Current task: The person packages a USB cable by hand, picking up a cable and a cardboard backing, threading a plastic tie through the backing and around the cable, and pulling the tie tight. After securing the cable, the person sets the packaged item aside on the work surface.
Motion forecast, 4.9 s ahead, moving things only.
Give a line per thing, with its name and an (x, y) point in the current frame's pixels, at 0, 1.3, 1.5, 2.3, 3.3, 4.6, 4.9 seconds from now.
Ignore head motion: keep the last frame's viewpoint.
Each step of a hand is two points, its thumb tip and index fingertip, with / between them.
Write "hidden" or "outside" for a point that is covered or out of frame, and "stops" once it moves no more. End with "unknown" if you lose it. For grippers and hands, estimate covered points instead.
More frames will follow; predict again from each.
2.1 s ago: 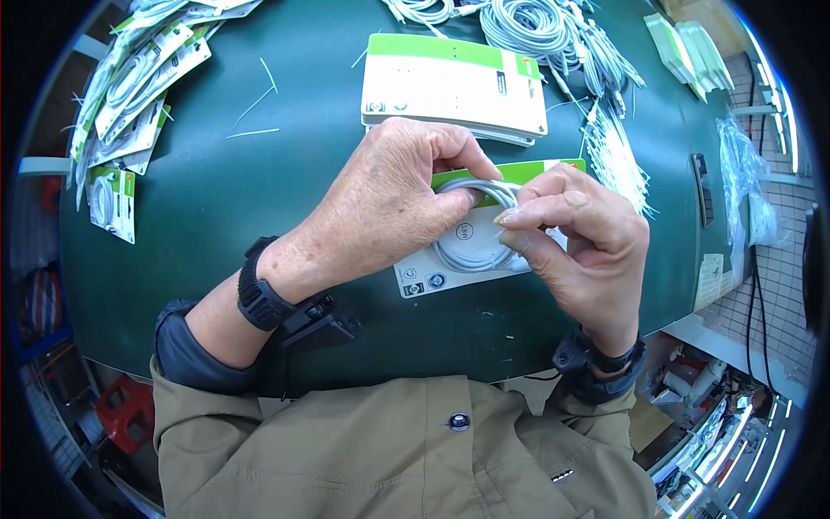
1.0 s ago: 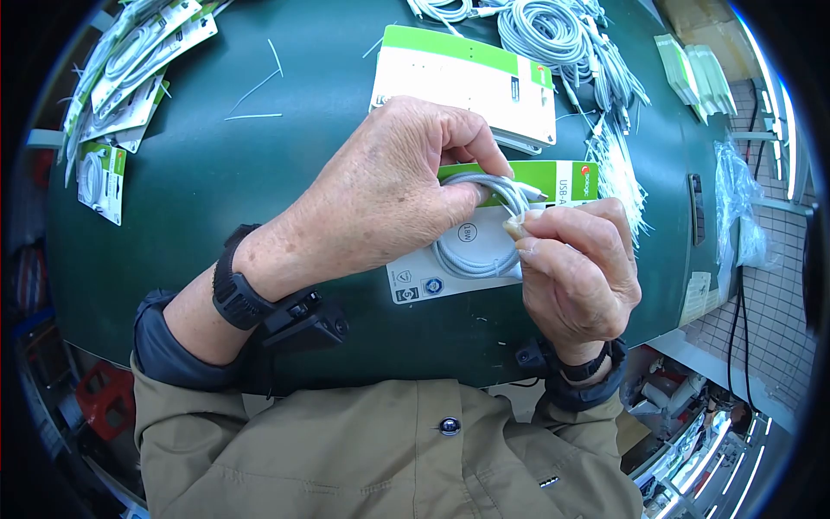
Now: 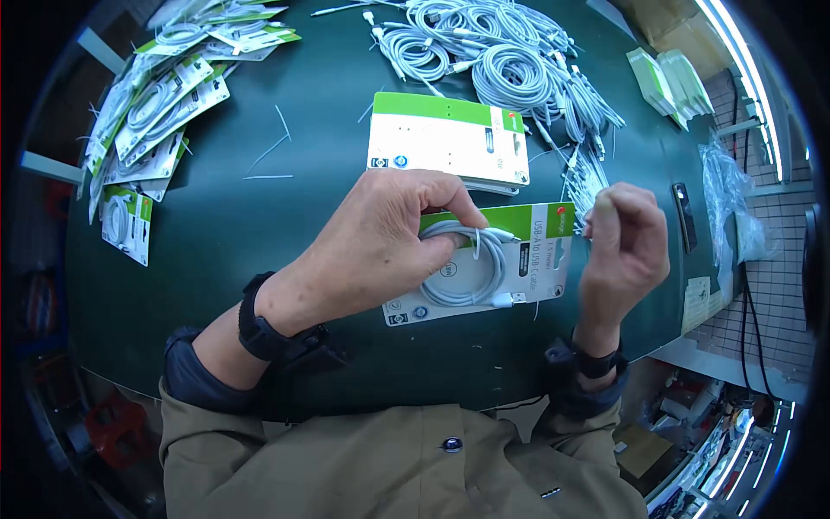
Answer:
green and white backing card: (482, 262) (504, 304) (511, 296) (499, 300) (488, 181) (517, 179) (504, 185)
coiled white USB cable: (463, 263) (475, 306) (480, 297) (492, 308) (473, 211) (508, 201) (500, 208)
white plastic zip tie: (477, 243) (495, 237) (495, 239) (484, 255) hidden hidden hidden
left hand: (437, 239)/(468, 230) (455, 284)/(502, 269) (448, 287)/(501, 272) (468, 306)/(500, 293) (452, 179)/(432, 122) (477, 239)/(509, 215) (483, 267)/(513, 253)
right hand: (580, 201)/(603, 188) (503, 242)/(514, 236) (509, 233)/(517, 228) (494, 234)/(502, 233) (509, 211)/(493, 180) (546, 186)/(523, 166) (539, 195)/(516, 183)

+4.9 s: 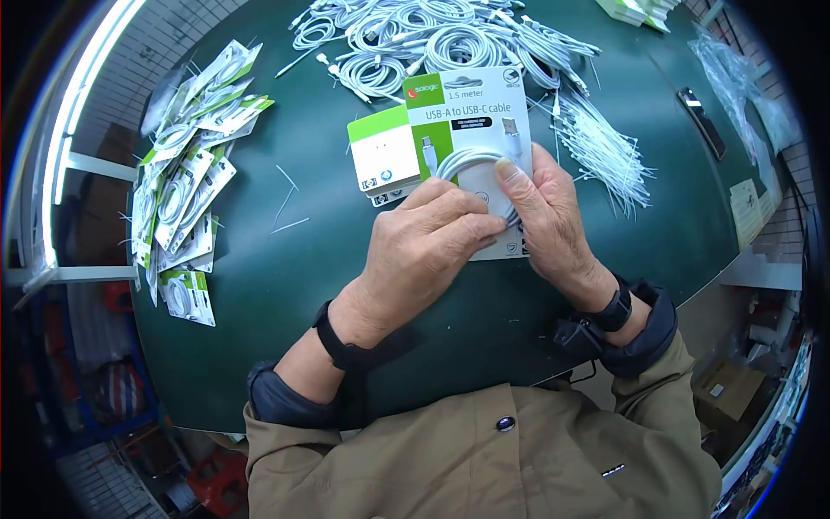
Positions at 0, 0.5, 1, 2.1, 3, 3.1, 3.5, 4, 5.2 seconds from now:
green and white backing card: (469, 162) (472, 166) (488, 147) (448, 189) (457, 178) (461, 180) (462, 182) (438, 185) (377, 160)
coiled white USB cable: (475, 184) (476, 187) (486, 168) (442, 214) (467, 192) (471, 192) (467, 195) (436, 202) hidden
white plastic zip tie: hidden hidden hidden hidden hidden hidden hidden (549, 229) (512, 150)
left hand: (482, 244)/(497, 222) (500, 237)/(496, 225) (475, 205)/(431, 145) (442, 202)/(425, 131) (444, 187)/(392, 113) (461, 193)/(429, 128) (457, 188)/(446, 144) (449, 213)/(434, 176) (389, 187)/(358, 153)
right hand: (505, 158)/(487, 155) (503, 162)/(486, 162) (518, 141)/(498, 131) (472, 210)/(458, 175) (495, 177)/(485, 144) (498, 177)/(485, 148) (490, 180)/(477, 153) (540, 221)/(551, 207) (511, 155)/(514, 157)

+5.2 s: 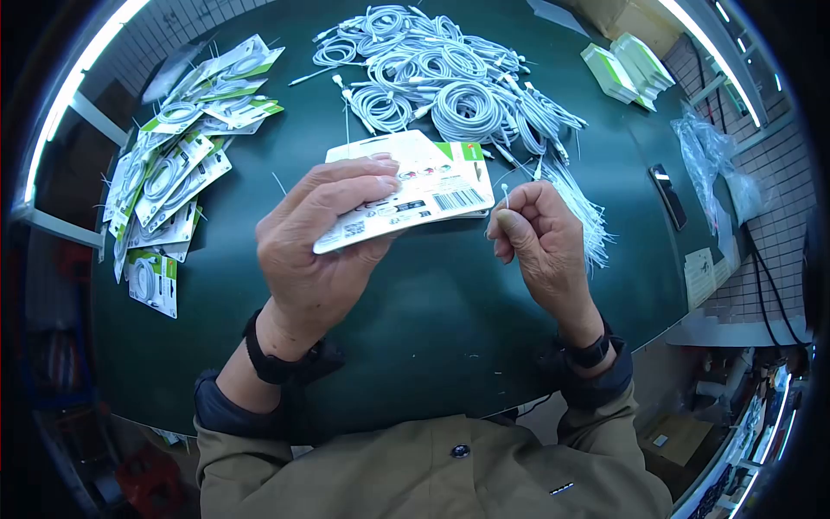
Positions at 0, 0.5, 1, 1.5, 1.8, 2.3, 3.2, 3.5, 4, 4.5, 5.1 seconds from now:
green and white backing card: (405, 192) (414, 199) (420, 215) (426, 228) (429, 233) (422, 228) (461, 266) (428, 263) (436, 267) (449, 248) (438, 245)
coiled white USB cable: hidden hidden hidden hidden hidden hidden (453, 294) (429, 261) (434, 267) (446, 257) (445, 247)
white plastic zip tie: (348, 127) (378, 145) (417, 164) (430, 180) (435, 184) (432, 179) hidden hidden hidden hidden hidden
white plastic zip tie: (503, 205) (523, 218) (546, 242) (524, 242) (520, 242) (487, 284) (451, 263) (439, 256) (454, 265) (464, 248) (456, 277)
left hand: (409, 217)/(391, 181) (426, 232)/(419, 202) (441, 257)/(421, 240) (438, 263)/(429, 248) (443, 269)/(431, 255) (446, 272)/(431, 253) (442, 258)/(441, 242) (401, 201)/(420, 188) (419, 213)/(430, 200) (443, 240)/(443, 199) (433, 229)/(432, 194)
right hand: (502, 209)/(503, 211) (513, 217)/(515, 205) (550, 245)/(552, 227) (525, 244)/(522, 232) (522, 243)/(517, 231) (475, 286)/(478, 277) (551, 199)/(550, 158) (466, 263)/(446, 255) (452, 254)/(444, 248) (461, 257)/(467, 252) (450, 291)/(460, 288)

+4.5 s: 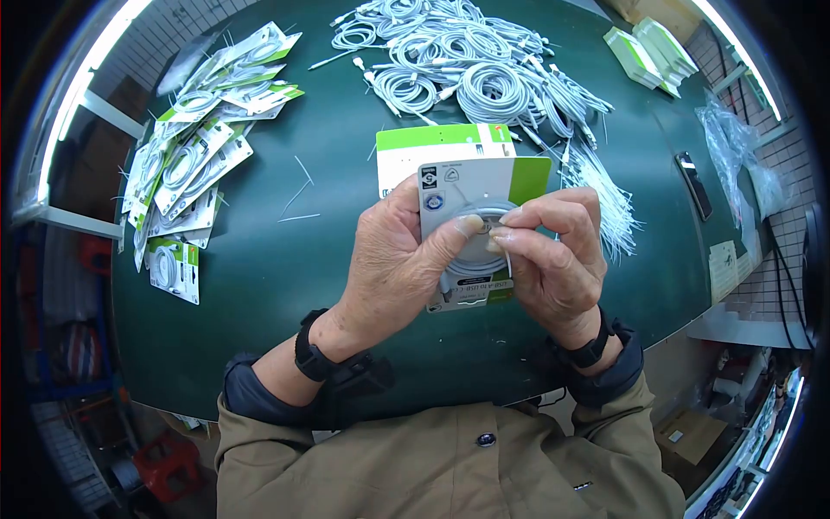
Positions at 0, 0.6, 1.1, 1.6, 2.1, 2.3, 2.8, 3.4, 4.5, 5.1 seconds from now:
green and white backing card: (480, 231) (469, 227) (468, 227) (467, 230) (442, 253) (443, 249) (482, 226) (493, 230) stops
coiled white USB cable: (477, 240) (476, 229) (475, 230) (476, 232) (431, 254) (433, 252) (481, 232) (490, 242) (492, 244) (483, 248)
white plastic zip tie: (495, 231) (488, 260) (488, 259) (503, 258) hidden hidden hidden (517, 250) (520, 244) (503, 245)
left hand: (474, 222)/(473, 181) (464, 211)/(462, 175) (464, 211)/(461, 174) (454, 216)/(452, 183) (428, 208)/(431, 182) (426, 205)/(429, 178) (470, 223)/(471, 187) (489, 225)/(485, 186) (492, 228)/(488, 189) (486, 232)/(482, 189)
right hand: (492, 240)/(499, 235) (481, 275)/(493, 272) (482, 288)/(498, 281) (498, 258)/(526, 265) (493, 239)/(509, 224) (484, 243)/(499, 233) (512, 269)/(523, 239) (513, 242)/(528, 229) (513, 225)/(526, 211) (505, 234)/(507, 220)

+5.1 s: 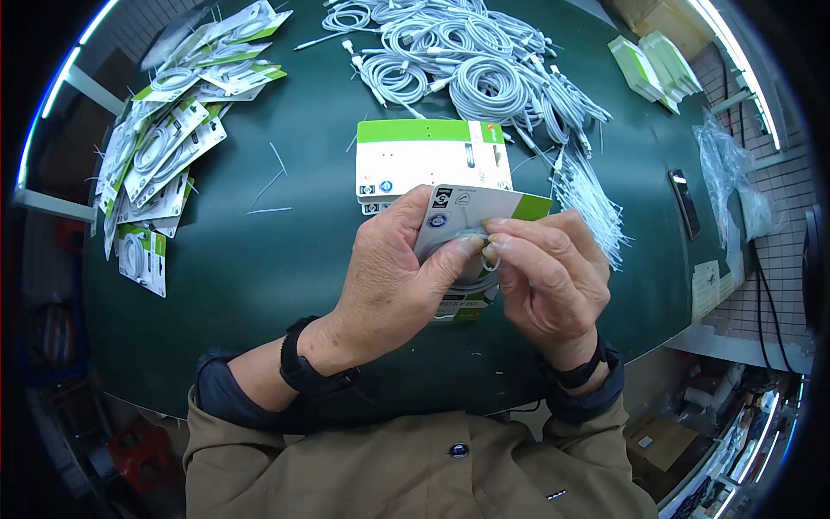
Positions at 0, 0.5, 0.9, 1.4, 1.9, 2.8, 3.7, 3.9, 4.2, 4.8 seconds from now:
green and white backing card: (477, 249) (470, 249) (495, 274) (456, 275) (455, 283) (444, 283) (458, 237) (469, 236) (464, 244) (485, 228)
coiled white USB cable: (467, 263) (464, 260) (488, 285) (451, 281) (447, 287) (434, 283) (459, 245) (471, 237) (466, 242) (481, 223)
white plastic zip tie: (490, 263) (488, 254) (508, 276) (471, 272) (495, 231) (515, 243) (459, 210) (477, 206) (474, 209) (494, 191)
left hand: (472, 246)/(472, 197) (468, 244)/(470, 195) (491, 271)/(498, 219) (446, 257)/(446, 205) (452, 266)/(453, 211) (446, 243)/(444, 218) (444, 194)/(441, 173) (462, 211)/(456, 171) (468, 222)/(455, 168) (464, 223)/(451, 189)
right hand: (493, 250)/(497, 238) (495, 247)/(497, 227) (524, 202)/(500, 203) (492, 254)/(488, 241) (507, 220)/(511, 223) (535, 203)/(531, 217) (488, 240)/(479, 216) (501, 232)/(493, 216) (503, 229)/(499, 205) (528, 209)/(520, 196)

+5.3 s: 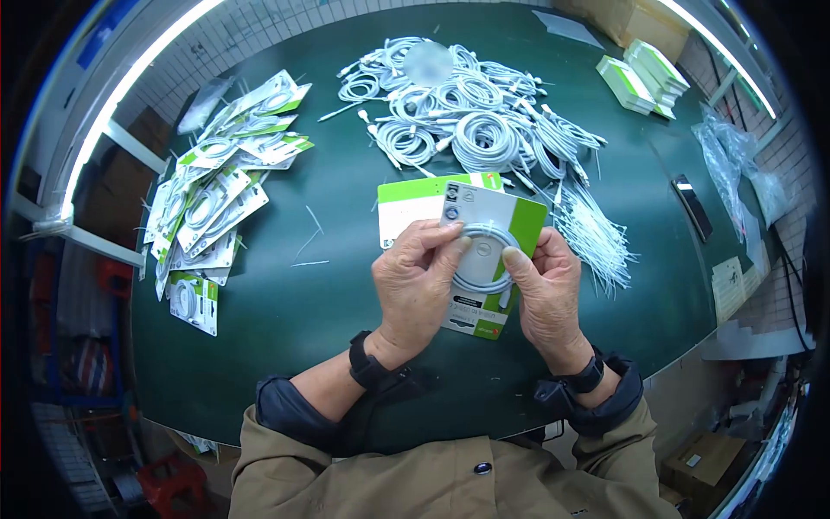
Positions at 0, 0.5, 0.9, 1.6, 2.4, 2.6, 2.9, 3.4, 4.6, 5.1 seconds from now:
green and white backing card: (488, 259) (487, 265) (345, 173) (251, 122) stops
coiled white USB cable: (484, 258) (490, 262) (338, 170) (247, 124) stops
coiled white USB cable: hidden hidden hidden hidden (368, 127) (356, 121) (368, 115) (364, 118) (500, 210) (477, 242)
small coiled white USB cable: (405, 143) (405, 143) (405, 143) (405, 143) (372, 142) (367, 137) (378, 155) (380, 166) stops
left hand: (465, 247)/(464, 226) (471, 281)/(462, 262) (302, 188)/(308, 186) (328, 173)/(328, 163) (360, 126)/(358, 119) (354, 122)/(350, 110) (371, 128)/(351, 94) (366, 120)/(358, 92) (485, 219)/(490, 197) (437, 205)/(469, 203)
right hand: (509, 250)/(513, 239) (516, 250)/(516, 239) (504, 246)/(503, 237) (485, 263)/(480, 258) (477, 275)/(473, 272) (476, 275)/(471, 272) (475, 275)/(469, 272) (474, 278)/(468, 275) (527, 231)/(486, 252) (523, 232)/(487, 219)

